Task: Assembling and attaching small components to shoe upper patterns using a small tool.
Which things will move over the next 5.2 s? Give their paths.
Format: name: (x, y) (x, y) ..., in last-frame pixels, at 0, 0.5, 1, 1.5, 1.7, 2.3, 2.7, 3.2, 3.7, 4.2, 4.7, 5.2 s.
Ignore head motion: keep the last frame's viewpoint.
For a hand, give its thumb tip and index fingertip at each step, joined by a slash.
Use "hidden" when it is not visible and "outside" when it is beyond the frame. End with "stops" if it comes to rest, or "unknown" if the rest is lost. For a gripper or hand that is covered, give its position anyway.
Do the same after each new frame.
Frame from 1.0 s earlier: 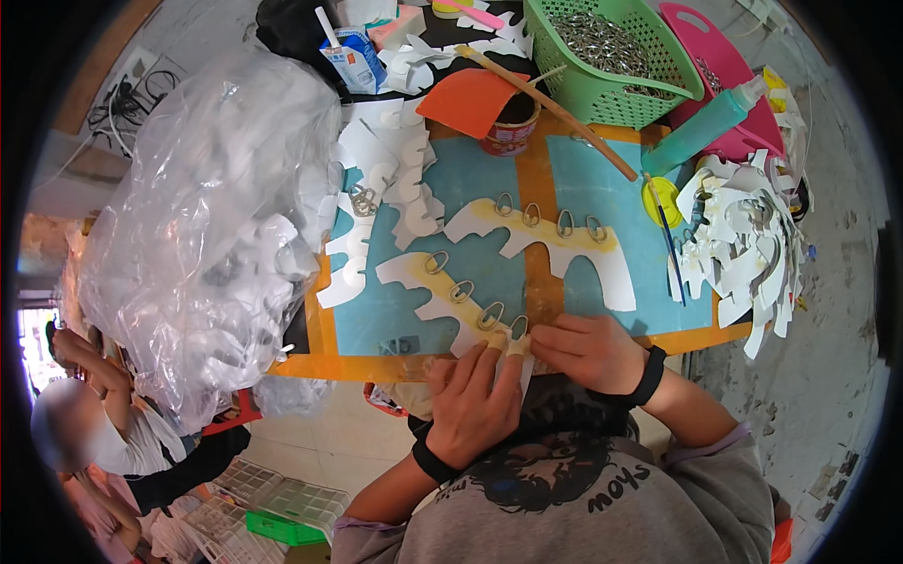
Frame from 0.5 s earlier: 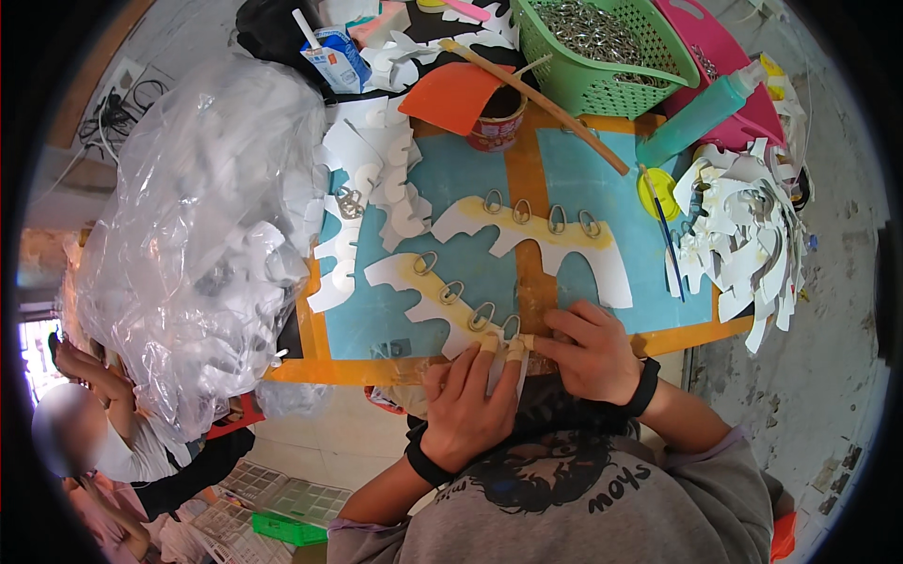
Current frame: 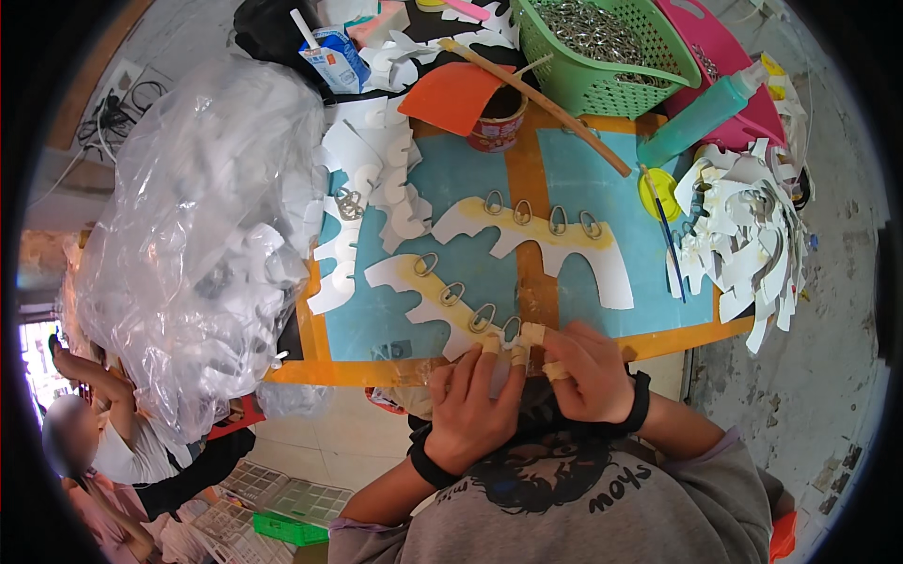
left hand: (509, 384)/(516, 357) (500, 387)/(500, 368) (500, 382)/(497, 364) (495, 367)/(502, 349) (490, 366)/(500, 357) (482, 381)/(493, 374) (481, 388)/(496, 369) (483, 387)/(499, 371) (481, 386)/(496, 371) (481, 389)/(497, 373) stops
right hand: (564, 365)/(541, 336) (562, 367)/(550, 331) (556, 372)/(545, 334) (531, 361)/(532, 324) (539, 364)/(523, 342) (552, 376)/(527, 362) (558, 377)/(535, 364) (566, 369)/(554, 342) (552, 356)/(549, 353) (580, 343)/(557, 326) (558, 377)/(536, 355) (532, 340)/(529, 302)

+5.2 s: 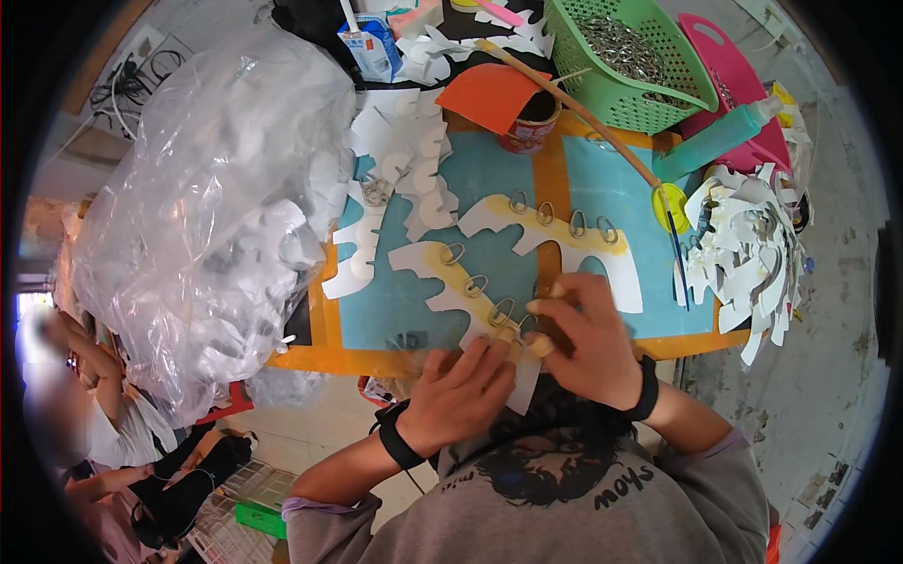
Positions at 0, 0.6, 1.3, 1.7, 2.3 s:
white shoe upper piece with metal loops: (474, 303) (481, 311) (482, 328) (485, 321) (467, 327)
left hand: (495, 387)/(504, 370) (499, 400)/(483, 381) (511, 382)/(501, 378) (510, 365)/(490, 386) (479, 361)/(483, 384)
right hand: (545, 338)/(546, 300) (526, 351)/(533, 319) (523, 347)/(520, 357) (522, 354)/(521, 362) (547, 335)/(533, 335)

